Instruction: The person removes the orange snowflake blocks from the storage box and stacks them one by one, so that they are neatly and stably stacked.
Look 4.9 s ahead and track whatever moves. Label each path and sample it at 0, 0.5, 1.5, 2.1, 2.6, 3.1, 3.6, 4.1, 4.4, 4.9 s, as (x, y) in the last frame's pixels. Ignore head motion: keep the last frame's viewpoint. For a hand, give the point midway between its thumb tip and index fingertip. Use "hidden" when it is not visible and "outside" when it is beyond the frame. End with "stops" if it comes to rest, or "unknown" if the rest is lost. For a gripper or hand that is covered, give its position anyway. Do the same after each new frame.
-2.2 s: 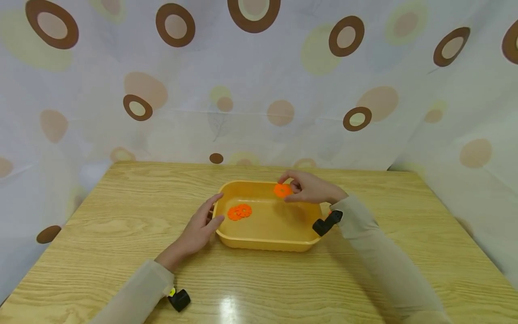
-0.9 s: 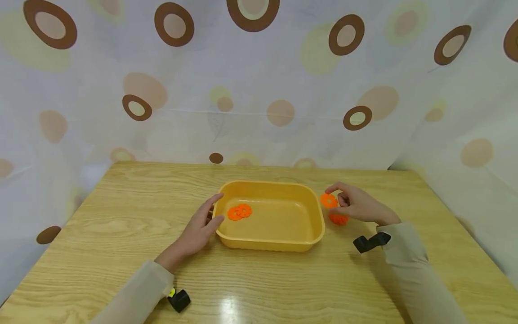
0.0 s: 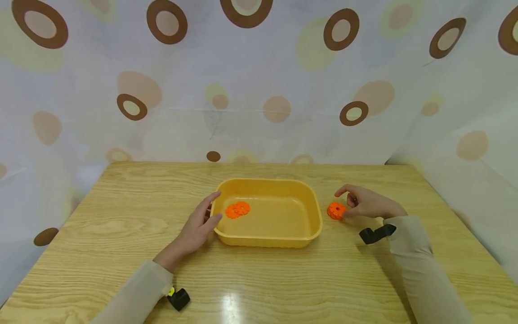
right hand: (341, 205) (337, 203) (312, 188) (297, 185) (284, 185) (270, 193) (260, 199) (250, 205) stops

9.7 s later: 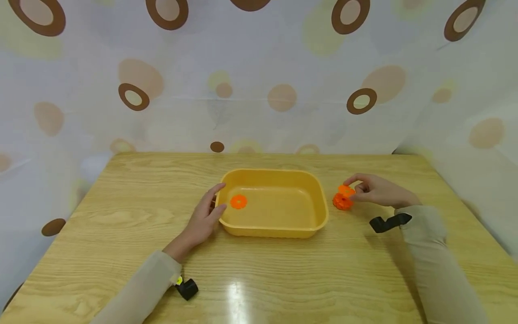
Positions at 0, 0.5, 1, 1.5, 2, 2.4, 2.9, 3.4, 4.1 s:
right hand: (348, 192) (348, 192) (347, 192) (342, 188) (332, 180) (319, 176) (300, 172) (286, 173) (264, 178)

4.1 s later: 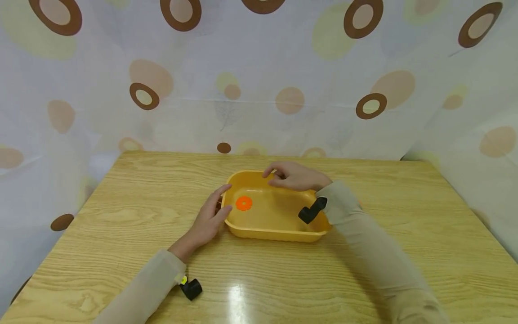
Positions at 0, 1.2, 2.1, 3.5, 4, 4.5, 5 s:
orange snowflake block: (244, 203) (244, 203) (245, 203) (252, 199) (265, 190) (289, 186) (316, 188)
right hand: (271, 180) (251, 200) (253, 202) (260, 192) (275, 185) (300, 181) (325, 183)

